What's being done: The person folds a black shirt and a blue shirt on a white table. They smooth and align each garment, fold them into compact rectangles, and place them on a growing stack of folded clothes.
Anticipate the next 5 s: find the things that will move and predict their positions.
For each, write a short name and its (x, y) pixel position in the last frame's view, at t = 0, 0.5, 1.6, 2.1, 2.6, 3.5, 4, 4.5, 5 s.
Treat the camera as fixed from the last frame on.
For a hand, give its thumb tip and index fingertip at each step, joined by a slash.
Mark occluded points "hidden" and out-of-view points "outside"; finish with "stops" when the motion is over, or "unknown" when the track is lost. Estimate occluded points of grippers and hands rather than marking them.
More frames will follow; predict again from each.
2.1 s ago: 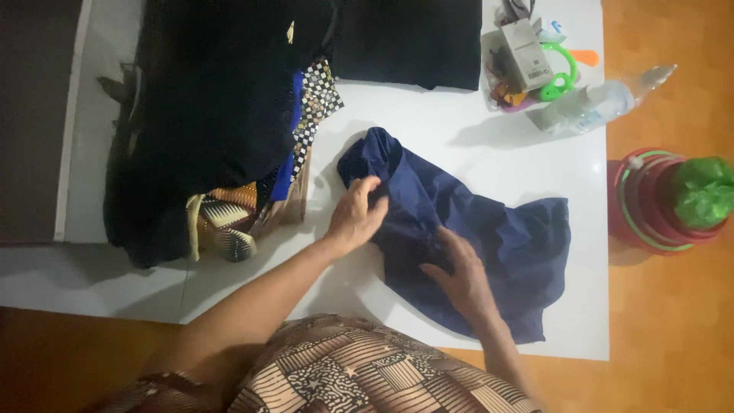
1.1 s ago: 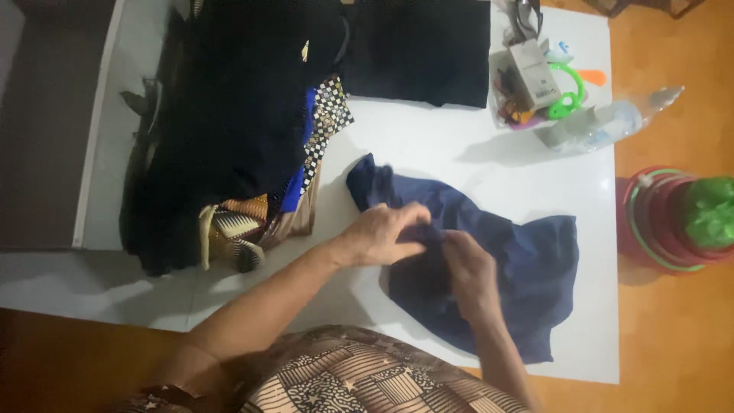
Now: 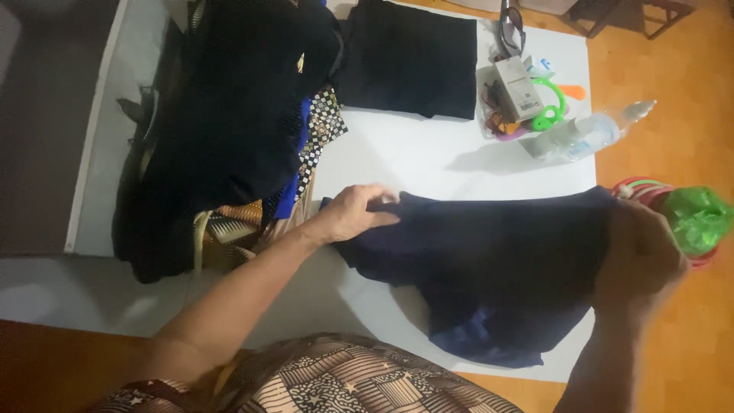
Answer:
navy blue T-shirt: (493, 264) (479, 259) (700, 208) (427, 257) (418, 256) (435, 230) (424, 235) (424, 244) (430, 231)
left hand: (394, 219)/(393, 194) (340, 131)/(342, 122) outside (338, 146)/(333, 137) (387, 133)/(388, 134) (397, 102)/(392, 92) (356, 184)/(353, 166) (391, 152)/(391, 131) (387, 132)/(385, 127)
right hand: (622, 207)/(624, 202) (576, 271)/(586, 233) (629, 338)/(618, 316) (332, 321)/(319, 304) (545, 196)/(546, 193) (583, 202)/(583, 199) (537, 221)/(527, 217) (541, 227)/(531, 206) (565, 211)/(566, 188)

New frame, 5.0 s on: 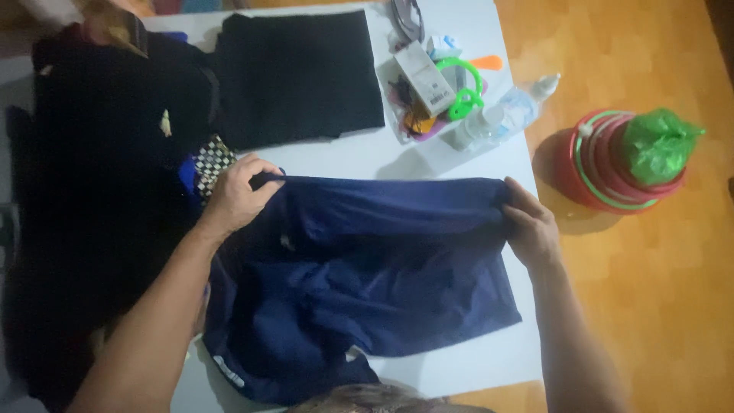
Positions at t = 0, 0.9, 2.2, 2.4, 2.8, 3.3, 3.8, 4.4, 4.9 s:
navy blue T-shirt: (361, 275) (367, 238) (361, 243) (366, 259) (367, 278) (400, 267) (413, 263) (402, 270) (393, 272)
left hand: (283, 184)/(281, 178) (291, 128)/(285, 126) (266, 368)/(275, 347) (243, 372)/(253, 361) (268, 344)/(270, 343) (501, 180)/(499, 172) (509, 145)/(507, 141) (433, 221)/(435, 207) (319, 246)/(301, 202)
right hand: (503, 211)/(501, 182) (512, 116)/(516, 113) (527, 307)/(527, 302) (530, 345)/(530, 342) (517, 373)/(528, 370) (532, 375)/(537, 371) (530, 389)/(523, 379) (513, 310)/(523, 300) (486, 264)/(512, 238)

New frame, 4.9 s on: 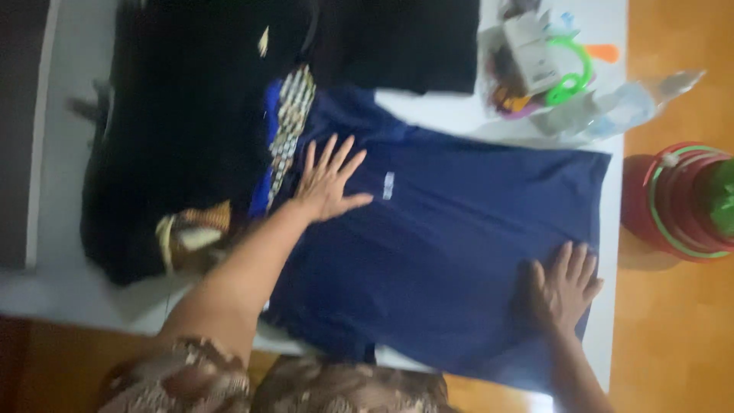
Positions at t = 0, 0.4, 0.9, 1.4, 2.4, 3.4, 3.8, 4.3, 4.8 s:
navy blue T-shirt: (436, 247) (439, 225) (430, 215) (430, 216) (429, 213) (416, 220) (414, 220) (414, 226) (428, 240)
left hand: (370, 201)/(363, 152) (334, 284)/(341, 247) (301, 336)/(309, 318) (289, 291)/(296, 284) (284, 242)/(277, 222) (330, 119)/(329, 101) (334, 103)/(345, 71) (331, 111)/(336, 99) (294, 212)/(310, 219)
right hand: (534, 265)/(570, 246) (506, 305)/(539, 281) (515, 363)/(527, 340) (550, 327)/(544, 317) (570, 280)/(586, 280) (556, 190)/(572, 164) (562, 182)/(559, 162) (577, 184)/(571, 178) (571, 255)/(570, 236)

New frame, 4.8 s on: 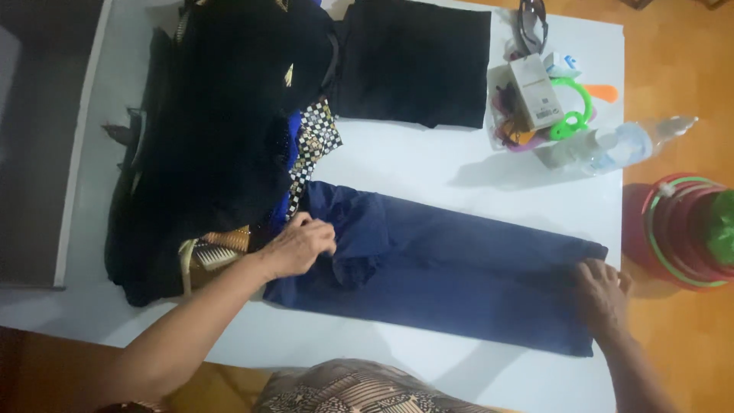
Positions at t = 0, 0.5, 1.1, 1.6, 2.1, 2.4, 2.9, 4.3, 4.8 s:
navy blue T-shirt: (442, 270) (443, 273) (439, 271) (433, 270) (422, 273) (428, 274) (428, 266) (397, 253) (395, 255)
left hand: (314, 241)/(329, 248) (358, 245)/(362, 218) (335, 191)/(326, 187) (326, 180)/(324, 176) (373, 258)/(375, 215) (383, 257)/(379, 223) (425, 274)/(424, 240) (378, 244)/(406, 239) (357, 271)/(328, 247)
right hand: (580, 285)/(578, 267) (534, 273)/(549, 245) (524, 247)/(528, 223) (539, 252)/(548, 231) (542, 261)/(578, 241) (578, 276)/(616, 269) (576, 281)/(595, 291) (412, 238)/(443, 193) (393, 212)/(390, 189)

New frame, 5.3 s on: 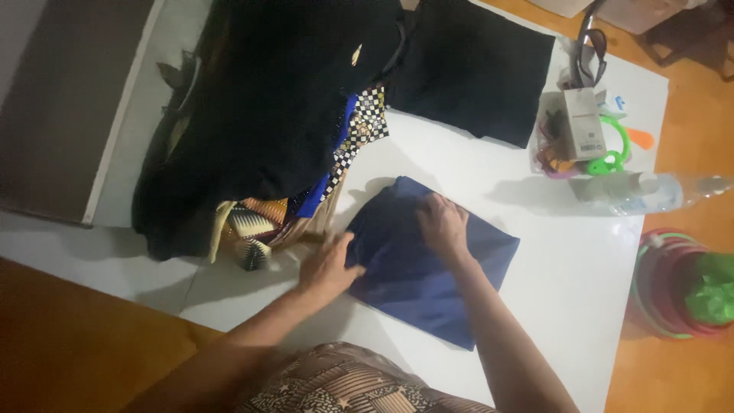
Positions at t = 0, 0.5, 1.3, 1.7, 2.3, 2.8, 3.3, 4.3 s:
navy blue T-shirt: (427, 259) (423, 266) (425, 269) (421, 265) (434, 270) (434, 282) (435, 274) (434, 274)
left hand: (361, 265)/(350, 229) (407, 205)/(404, 199) (400, 190)/(399, 188) (395, 179)/(392, 167) (360, 296)/(360, 292) (379, 302)/(379, 288) (430, 256)/(436, 218) (438, 210)/(437, 204)
right hand: (424, 211)/(428, 198) (496, 248)/(494, 234) (506, 249)/(505, 243) (507, 246)/(511, 247) (482, 344)/(481, 335) (476, 331)/(481, 322) (485, 287)/(515, 265) (518, 258)/(525, 248)

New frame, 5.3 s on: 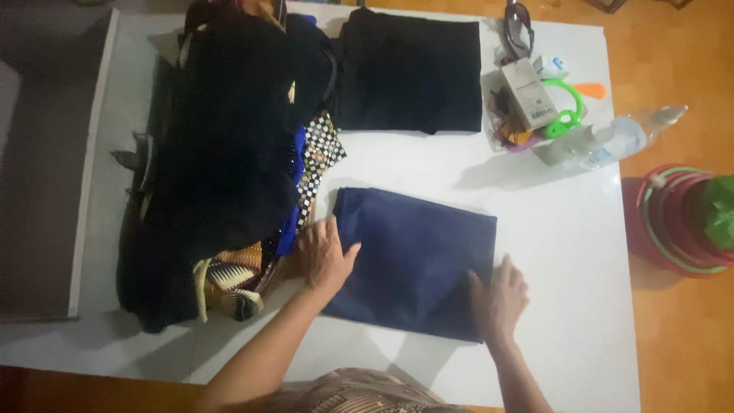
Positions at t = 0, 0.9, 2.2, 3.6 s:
navy blue T-shirt: (411, 264) (410, 248) (418, 60) (419, 61)
left hand: (361, 242)/(332, 211) (360, 233)/(344, 222) (376, 49)/(352, 16) (417, 63)/(409, 29)
right hand: (470, 272)/(505, 253) (461, 263)/(471, 250) (468, 80)/(486, 58) (458, 72)/(475, 44)

